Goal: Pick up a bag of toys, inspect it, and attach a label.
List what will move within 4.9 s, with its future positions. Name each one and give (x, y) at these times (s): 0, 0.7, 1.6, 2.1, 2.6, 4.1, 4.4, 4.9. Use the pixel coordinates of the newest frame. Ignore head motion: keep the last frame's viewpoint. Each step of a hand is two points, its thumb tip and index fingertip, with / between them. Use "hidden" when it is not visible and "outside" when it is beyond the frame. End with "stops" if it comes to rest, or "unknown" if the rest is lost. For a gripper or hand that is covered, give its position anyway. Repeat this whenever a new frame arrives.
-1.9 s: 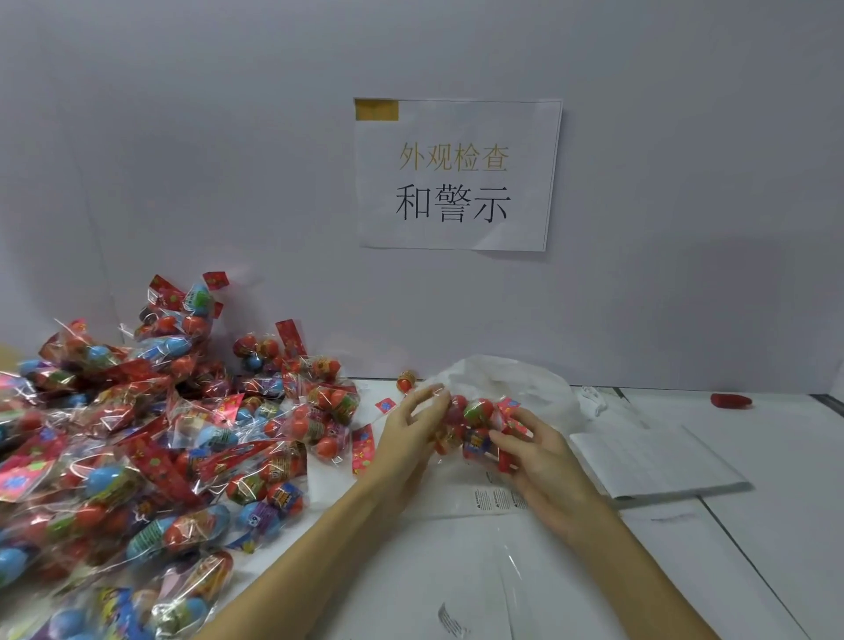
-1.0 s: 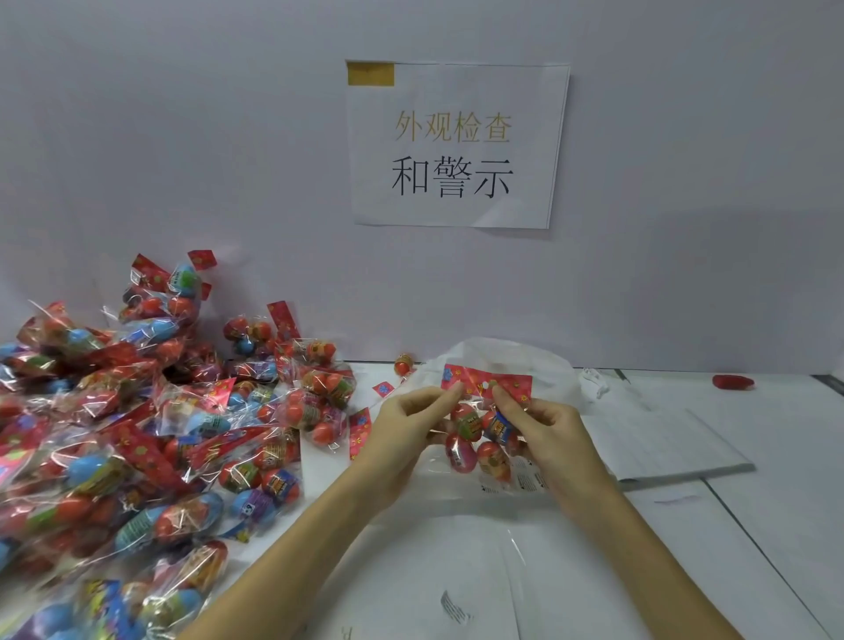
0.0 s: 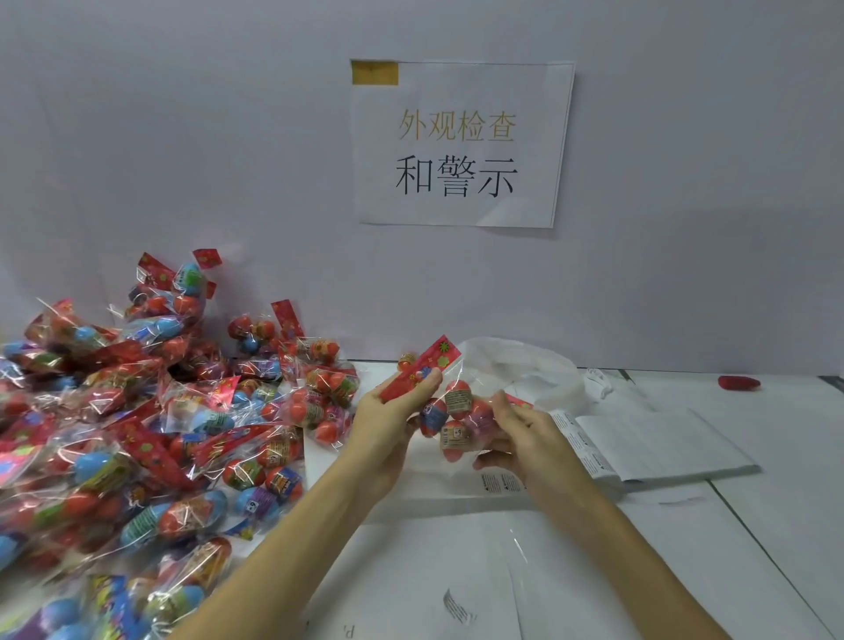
clear bag of toy eggs with red header: (448, 406) (485, 405) (464, 387) (451, 376) (425, 372) (445, 402) (441, 397) (421, 357)
small white printed label: hidden hidden hidden hidden hidden (473, 452) (472, 440) (502, 393)
white backing sheet of printed labels: (517, 462) (517, 462) (517, 462) (517, 462) (517, 462) (494, 453) (498, 454) (507, 459)
left hand: (443, 378)/(445, 382) (468, 396)/(466, 394) (448, 405)/(443, 389) (446, 370)/(467, 385) (419, 373)/(406, 345) (457, 440)/(463, 443) (462, 442)/(466, 444) (432, 377)/(428, 338)
right hand: (495, 387)/(457, 409) (509, 380)/(493, 379) (482, 412)/(480, 386) (473, 418)/(451, 402) (487, 422)/(478, 405) (477, 443)/(468, 449) (474, 437)/(475, 434) (514, 396)/(508, 387)

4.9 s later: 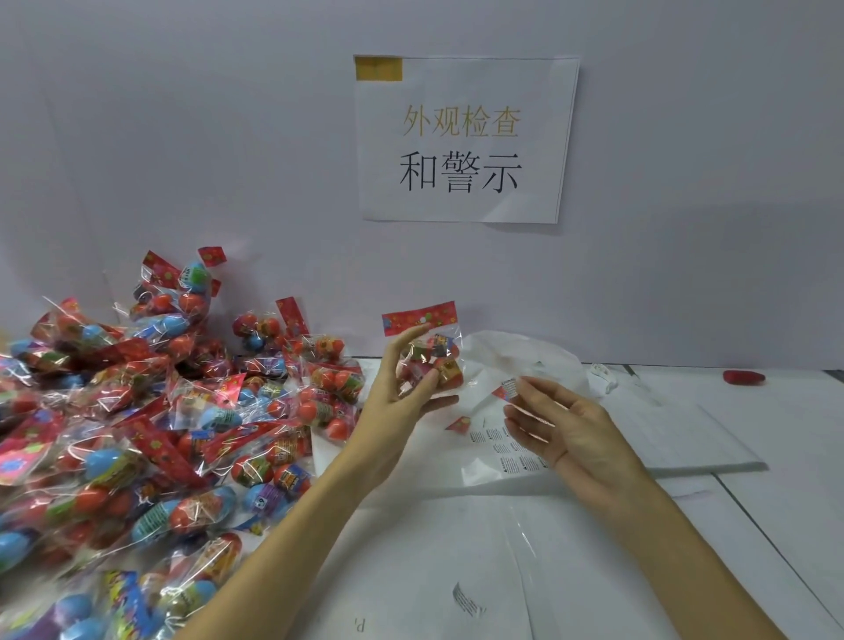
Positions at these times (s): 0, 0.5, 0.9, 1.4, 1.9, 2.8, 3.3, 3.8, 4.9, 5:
clear bag of toy eggs with red header: (427, 352) (470, 368) (473, 370) (466, 369) (479, 362) (495, 389) (472, 392) (486, 386) hidden hidden
small white printed label: (509, 388) (492, 398) (491, 402) (488, 395) (488, 396) (493, 430) hidden hidden hidden hidden
left hand: (439, 372)/(435, 334) (479, 387)/(481, 361) (474, 383)/(481, 363) (484, 390)/(468, 343) (484, 391)/(463, 356) (466, 374)/(474, 377) (447, 369)/(457, 379) (438, 363)/(432, 375) (353, 386)/(346, 362) (354, 388)/(351, 368)
right hand: (522, 390)/(515, 382) (499, 396)/(500, 401) (500, 397)/(501, 403) (507, 380)/(530, 366) (498, 389)/(490, 386) (512, 382)/(507, 381) (493, 396)/(496, 382) (489, 397)/(489, 365) (656, 347)/(672, 323) (630, 349)/(619, 341)

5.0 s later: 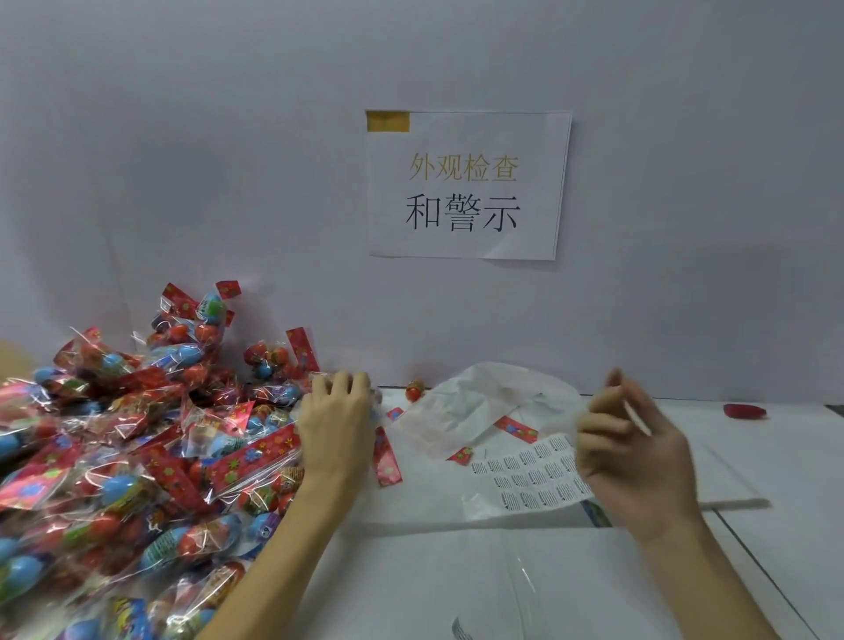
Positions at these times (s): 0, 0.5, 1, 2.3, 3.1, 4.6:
clear bag of toy eggs with red flowered header: (346, 400) (511, 391) (502, 413) (468, 458) (463, 435) (486, 424)
clear bag of multicolored toy eggs with red header: (330, 381) (348, 386) (376, 392) stops
left hand: (359, 418)/(356, 397) (480, 437)/(493, 418) (436, 401)/(432, 389) (455, 405)/(465, 411) (449, 394)/(448, 384) (456, 409)/(465, 419)
right hand: (624, 384)/(612, 377) (537, 396)/(496, 402) (510, 417)/(498, 413) (513, 421)/(488, 431) (503, 422)/(477, 430) (520, 419)/(496, 421)

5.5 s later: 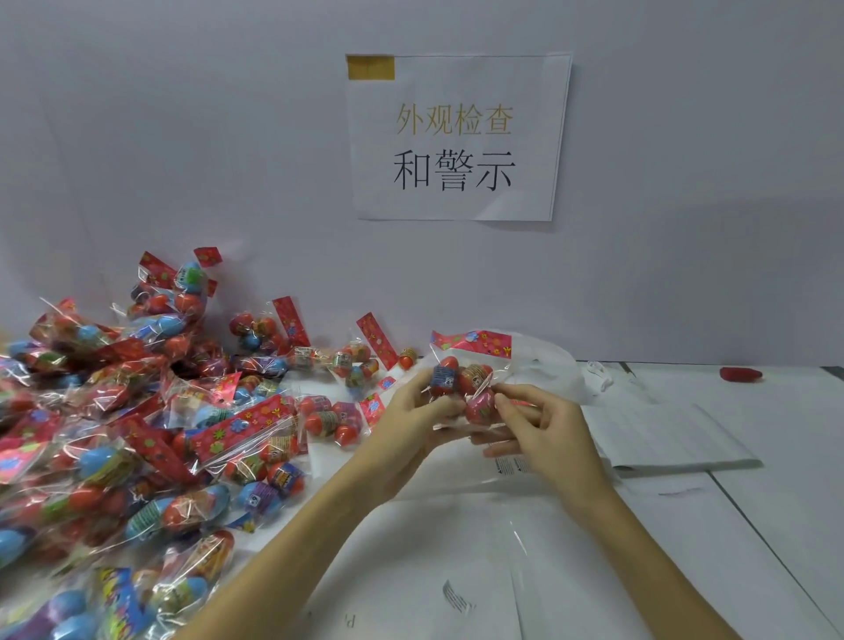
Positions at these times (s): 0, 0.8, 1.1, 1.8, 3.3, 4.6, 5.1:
clear bag of toy eggs with red flowered header: (466, 383) (448, 367) (420, 365) (434, 377) (442, 391) (430, 375) (435, 382)
small white printed label: hidden hidden hidden hidden (477, 414) (495, 385) (487, 391)
white backing sheet of printed labels: (514, 453) (514, 453) (519, 440) (510, 435) (508, 441) stops
left hand: (464, 401)/(473, 377) (435, 364)/(449, 373) (408, 372)/(378, 321) (453, 418)/(455, 394) (455, 435)/(459, 405) (453, 376)/(456, 375) (456, 381)/(463, 386)
right hand: (497, 398)/(486, 386) (489, 400)/(464, 393) (475, 457)/(474, 406) (487, 437)/(485, 420) (483, 424)/(484, 423) (499, 383)/(494, 373) (496, 386)/(493, 383)

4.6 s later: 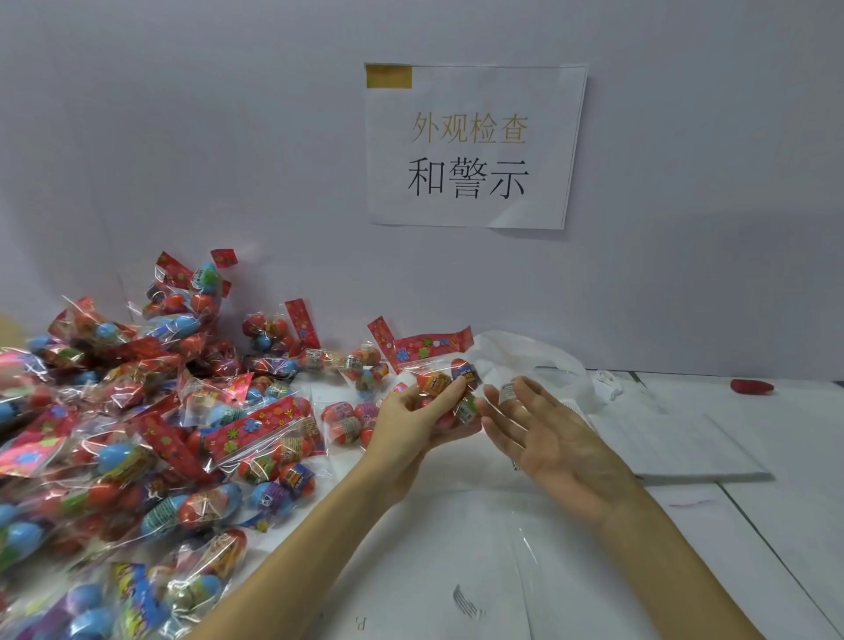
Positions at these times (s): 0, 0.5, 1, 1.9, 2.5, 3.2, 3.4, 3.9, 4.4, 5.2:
clear bag of toy eggs with red flowered header: (442, 380) (447, 387) (443, 381) (452, 382) (455, 377) (452, 422) (438, 418) (487, 386) (491, 412) (457, 407)
small white printed label: (508, 392) (499, 398) (487, 403) (481, 410) (480, 411) (485, 441) (475, 439) (460, 426) (458, 431) hidden
left hand: (466, 381)/(467, 381) (468, 386)/(474, 392) (474, 392)/(467, 385) (468, 383)/(471, 383) (487, 404)/(478, 379) (452, 378)/(450, 379) (441, 370)/(440, 375) (473, 386)/(473, 382) (470, 371)/(481, 374) (440, 369)/(445, 378)
right hand: (512, 389)/(507, 380) (508, 393)/(505, 390) (499, 395)/(498, 392) (492, 403)/(495, 399) (489, 400)/(523, 366) (483, 417)/(475, 411) (475, 417)/(459, 411) (502, 384)/(489, 382) (523, 378)/(510, 377) (482, 413)/(467, 414)

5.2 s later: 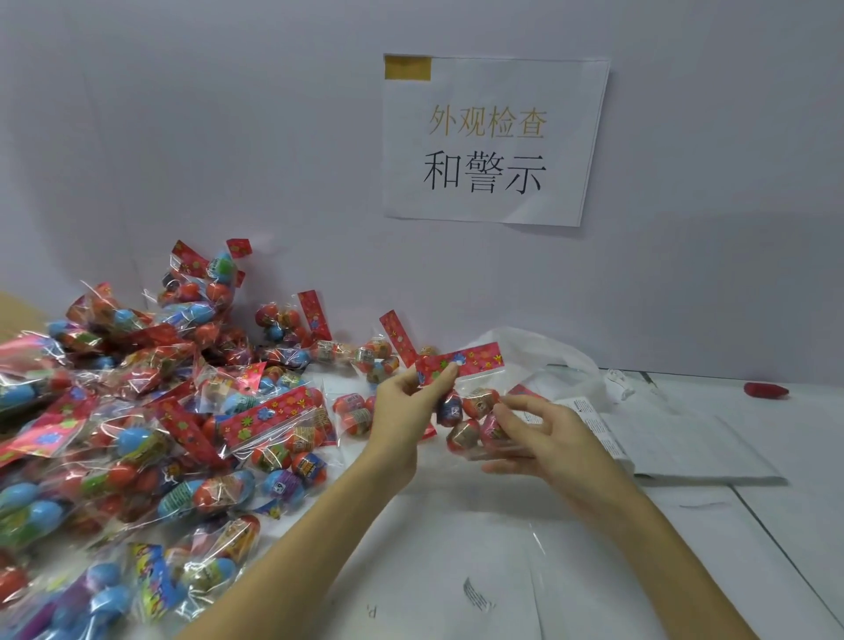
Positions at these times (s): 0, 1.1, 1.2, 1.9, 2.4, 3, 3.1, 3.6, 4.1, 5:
clear bag of red toy eggs with red header: (353, 413) (495, 408) (493, 408) (502, 393) (493, 404) (482, 391) (480, 381) (472, 378) (474, 389) (510, 412)
left hand: (453, 363)/(458, 373) (505, 426)/(502, 360) (511, 420)/(491, 344) (454, 366)/(462, 376) (471, 372)/(478, 382) (442, 362)/(420, 368) (454, 352)/(449, 370) (449, 359)/(454, 357) (478, 370)/(481, 372) (472, 421)/(493, 392)
right hand: (495, 408)/(479, 408) (515, 386)/(493, 381) (523, 389)/(502, 383) (530, 381)/(505, 382) (520, 392)/(500, 387) (504, 400)/(504, 388) (489, 412)/(499, 390) (521, 383)/(497, 383) (520, 389)/(503, 380) (542, 387)/(549, 374)

